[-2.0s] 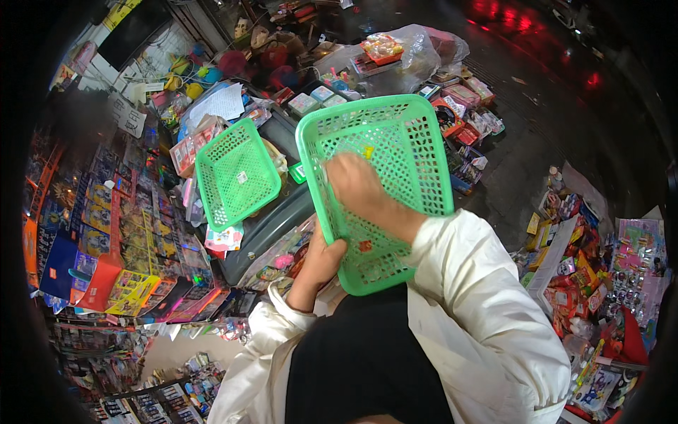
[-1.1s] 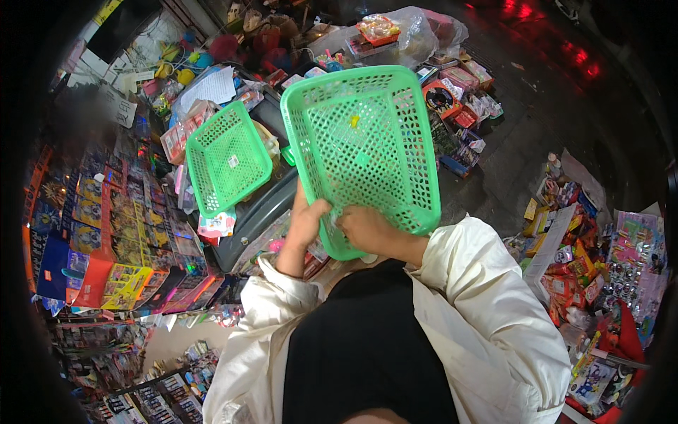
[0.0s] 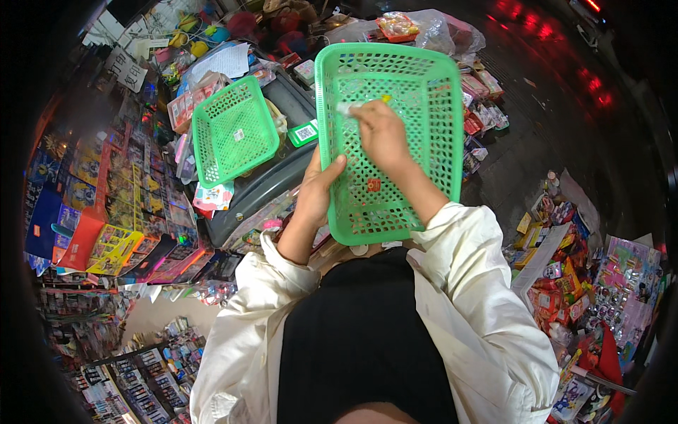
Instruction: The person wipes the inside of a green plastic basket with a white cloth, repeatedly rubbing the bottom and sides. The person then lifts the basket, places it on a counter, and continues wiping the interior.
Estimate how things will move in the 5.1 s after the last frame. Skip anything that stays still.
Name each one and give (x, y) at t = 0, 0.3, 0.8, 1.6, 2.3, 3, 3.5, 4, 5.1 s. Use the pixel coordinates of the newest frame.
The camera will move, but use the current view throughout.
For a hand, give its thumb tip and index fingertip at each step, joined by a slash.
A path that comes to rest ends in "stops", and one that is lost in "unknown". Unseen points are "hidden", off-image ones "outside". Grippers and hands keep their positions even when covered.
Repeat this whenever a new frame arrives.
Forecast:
large green plastic basket: (389, 141) (375, 145) (371, 113) (365, 135) (367, 136) (381, 147) (370, 144) (391, 153) (361, 153)
small white cloth: (345, 109) (334, 183) (330, 164) (336, 175) (330, 153) (371, 85) (321, 116) (355, 90) (369, 145)
small yellow scrap: (386, 99) (370, 106) (370, 69) (360, 94) (401, 113) (412, 131) (412, 136) (430, 151) hidden
small red wrapper: (374, 184) hidden hidden hidden (408, 193) hidden hidden hidden (413, 213)
left hand: (340, 158)/(337, 135) (332, 157)/(328, 136) (324, 133)/(323, 118) (325, 145)/(322, 132) (331, 171)/(325, 135) (349, 195)/(340, 148) (331, 190)/(326, 149) (344, 201)/(342, 152) (317, 174)/(307, 143)
right hand: (361, 120)/(356, 112) (347, 189)/(335, 186) (349, 173)/(342, 169) (347, 164)/(338, 161) (348, 159)/(342, 155) (367, 91)/(367, 85) (332, 126)/(323, 120) (355, 97)/(354, 89) (379, 147)/(366, 127)

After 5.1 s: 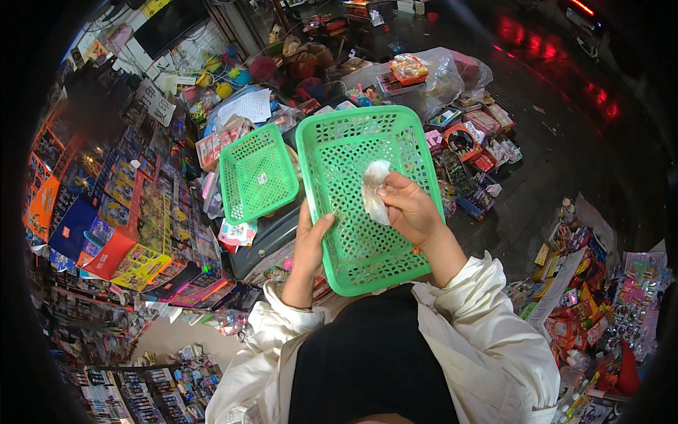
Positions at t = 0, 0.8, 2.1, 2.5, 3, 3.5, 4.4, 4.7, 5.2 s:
large green plastic basket: (369, 198) (392, 210) (397, 208) (397, 204) (395, 206) (394, 206) (384, 203) (379, 202) (383, 212)
small white cloth: (374, 191) (342, 139) (335, 159) (329, 171) (330, 185) (347, 185) (298, 167) (308, 180) (376, 158)
small red wrapper: (416, 251) hidden hidden hidden hidden hidden hidden (449, 242) hidden
left hand: (330, 217)/(322, 189) (343, 244)/(341, 198) (345, 247)/(343, 195) (343, 241)/(342, 192) (344, 241)/(343, 192) (347, 247)/(343, 199) (317, 211)/(318, 182) (315, 214)/(314, 183) (320, 222)/(320, 194)
right hand: (382, 192)/(371, 175) (349, 150)/(347, 137) (344, 159)/(341, 148) (344, 182)/(337, 172) (342, 177)/(333, 165) (353, 190)/(348, 182) (311, 184)/(305, 169) (319, 194)/(318, 186) (380, 168)/(378, 164)

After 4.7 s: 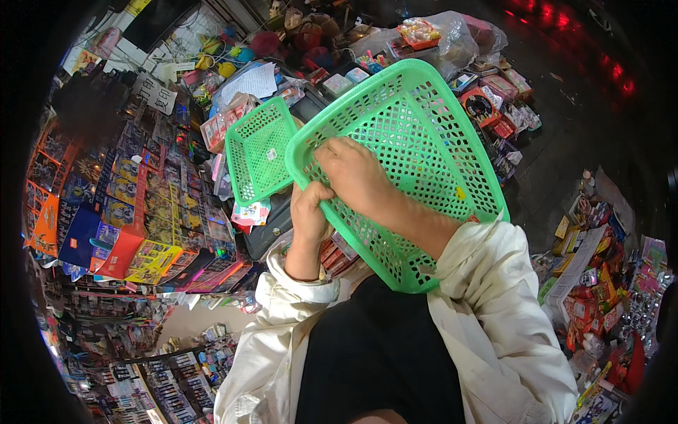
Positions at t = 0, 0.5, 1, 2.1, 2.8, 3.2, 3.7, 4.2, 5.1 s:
large green plastic basket: (396, 175) (401, 186) (409, 196) (406, 194) (399, 210) (409, 212) (399, 201) (403, 197) (409, 199)
small white cloth: (316, 155) (391, 127) (349, 166) (344, 170) (423, 180) (427, 156) (430, 225) (418, 184) (391, 155)
small yellow scrap: (460, 193) hidden hidden hidden hidden (448, 252) hidden hidden hidden
small red wrapper: (474, 219) hidden hidden hidden (440, 254) (447, 259) (451, 251) (455, 242) hidden
left hand: (326, 192)/(324, 157) (332, 201)/(331, 169) (347, 203)/(350, 179) (346, 200)/(345, 164) (355, 204)/(351, 166) (363, 210)/(361, 167) (350, 199)/(347, 162) (353, 196)/(350, 159) (357, 200)/(356, 161)
right hand: (330, 169)/(328, 161) (395, 138)/(394, 133) (358, 167)/(356, 163) (368, 162)/(364, 158) (427, 186)/(426, 182) (432, 168)/(430, 161) (438, 232)/(437, 230) (427, 180)/(417, 170) (388, 151)/(391, 145)

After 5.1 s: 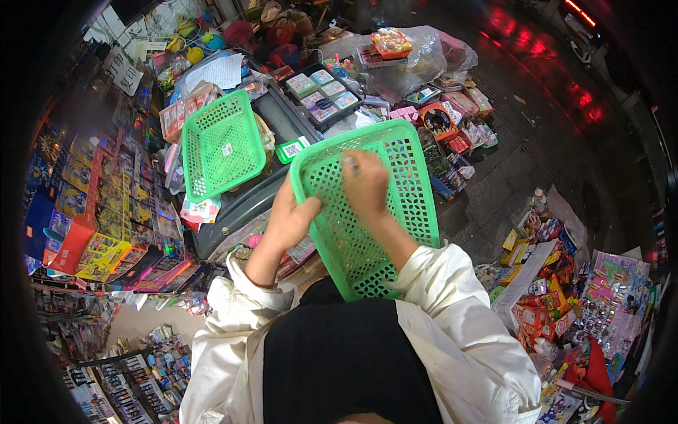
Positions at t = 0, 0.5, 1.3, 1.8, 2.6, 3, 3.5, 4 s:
large green plastic basket: (366, 208) (364, 208) (360, 205) (342, 206) (350, 217) (357, 217) (360, 216) (370, 220)
small white cloth: (351, 162) (353, 161) (379, 149) (301, 222) (303, 219) (323, 233) (329, 243) (340, 281)
left hand: (314, 205)/(316, 165) (314, 206)/(314, 163) (306, 209)/(309, 174) (288, 203)/(295, 179) (296, 207)/(302, 188) (301, 203)/(308, 188) (308, 200)/(316, 183) (338, 254)/(328, 211)
right hand: (349, 158)/(352, 152) (354, 157)/(355, 153) (355, 149)/(356, 148) (310, 216)/(310, 214) (319, 227)/(317, 222) (336, 248)/(333, 246) (340, 253)/(339, 250) (346, 283)/(344, 280)

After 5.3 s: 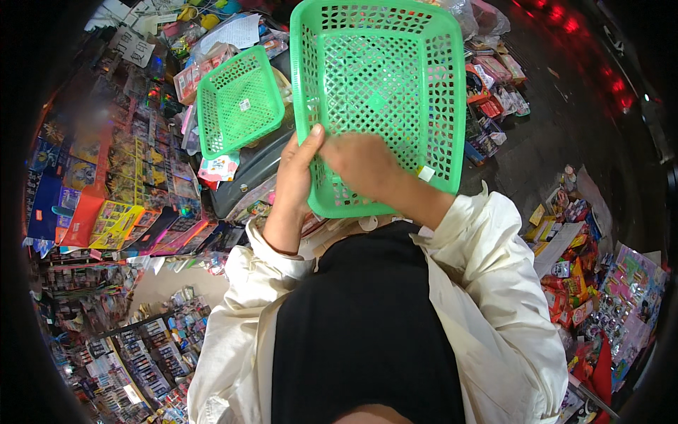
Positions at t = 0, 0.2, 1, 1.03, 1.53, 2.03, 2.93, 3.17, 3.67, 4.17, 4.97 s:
large green plastic basket: (377, 104) (378, 108) (379, 113) (380, 112) (376, 114) (361, 99) (387, 102) (394, 99) (377, 99) (380, 106) (391, 114)
small white cloth: (330, 186) (325, 177) (352, 179) (353, 179) (340, 181) (449, 121) (397, 158) (386, 165) (389, 138) (374, 127) (361, 67)
small yellow scrap: hidden hidden hidden hidden (432, 185) (414, 162) hidden hidden (393, 127) (379, 122) hidden
left hand: (317, 126)/(329, 121) (321, 131)/(331, 125) (331, 139)/(338, 134) (332, 138)/(339, 133) (328, 134)/(335, 131) (315, 128)/(321, 121) (356, 130)/(334, 100) (357, 131)/(336, 98) (331, 123)/(332, 117) (332, 128)/(339, 120) (338, 149)/(341, 125)
right hand: (334, 157)/(336, 153) (344, 188)/(343, 185) (361, 183)/(365, 182) (357, 184)/(361, 182) (354, 180)/(356, 179) (445, 124)/(456, 123) (400, 176)/(396, 172) (394, 173)/(394, 171) (394, 133)/(387, 120) (378, 124)/(377, 117) (375, 76)/(370, 68)

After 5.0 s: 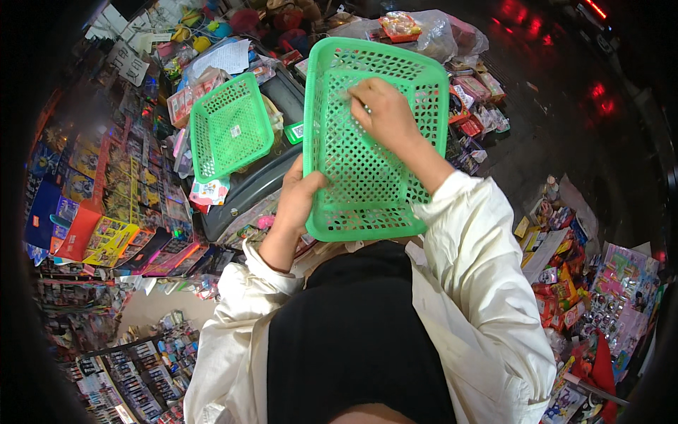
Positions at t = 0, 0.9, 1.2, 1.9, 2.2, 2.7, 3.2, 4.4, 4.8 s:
large green plastic basket: (373, 140) (370, 129) (363, 95) (358, 116) (343, 115) (346, 117) (353, 122) (365, 197) (376, 202)
small white cloth: (345, 96) (328, 122) (307, 140) (318, 171) (337, 177) (356, 179) (353, 187) (360, 162) (311, 193)
left hand: (325, 174)/(328, 152) (320, 179)/(326, 146) (306, 155)/(307, 122) (301, 139)/(306, 135) (297, 139)/(300, 134) (309, 144)/(310, 138) (309, 142)/(310, 133) (313, 226)/(307, 199) (316, 222)/(310, 189)
right hand: (358, 105)/(354, 98) (338, 137)/(331, 132) (326, 164)/(317, 152) (335, 178)/(328, 176) (353, 182)/(347, 179) (357, 181)/(358, 181) (361, 191)/(359, 188) (363, 173)/(363, 169) (318, 210)/(313, 204)

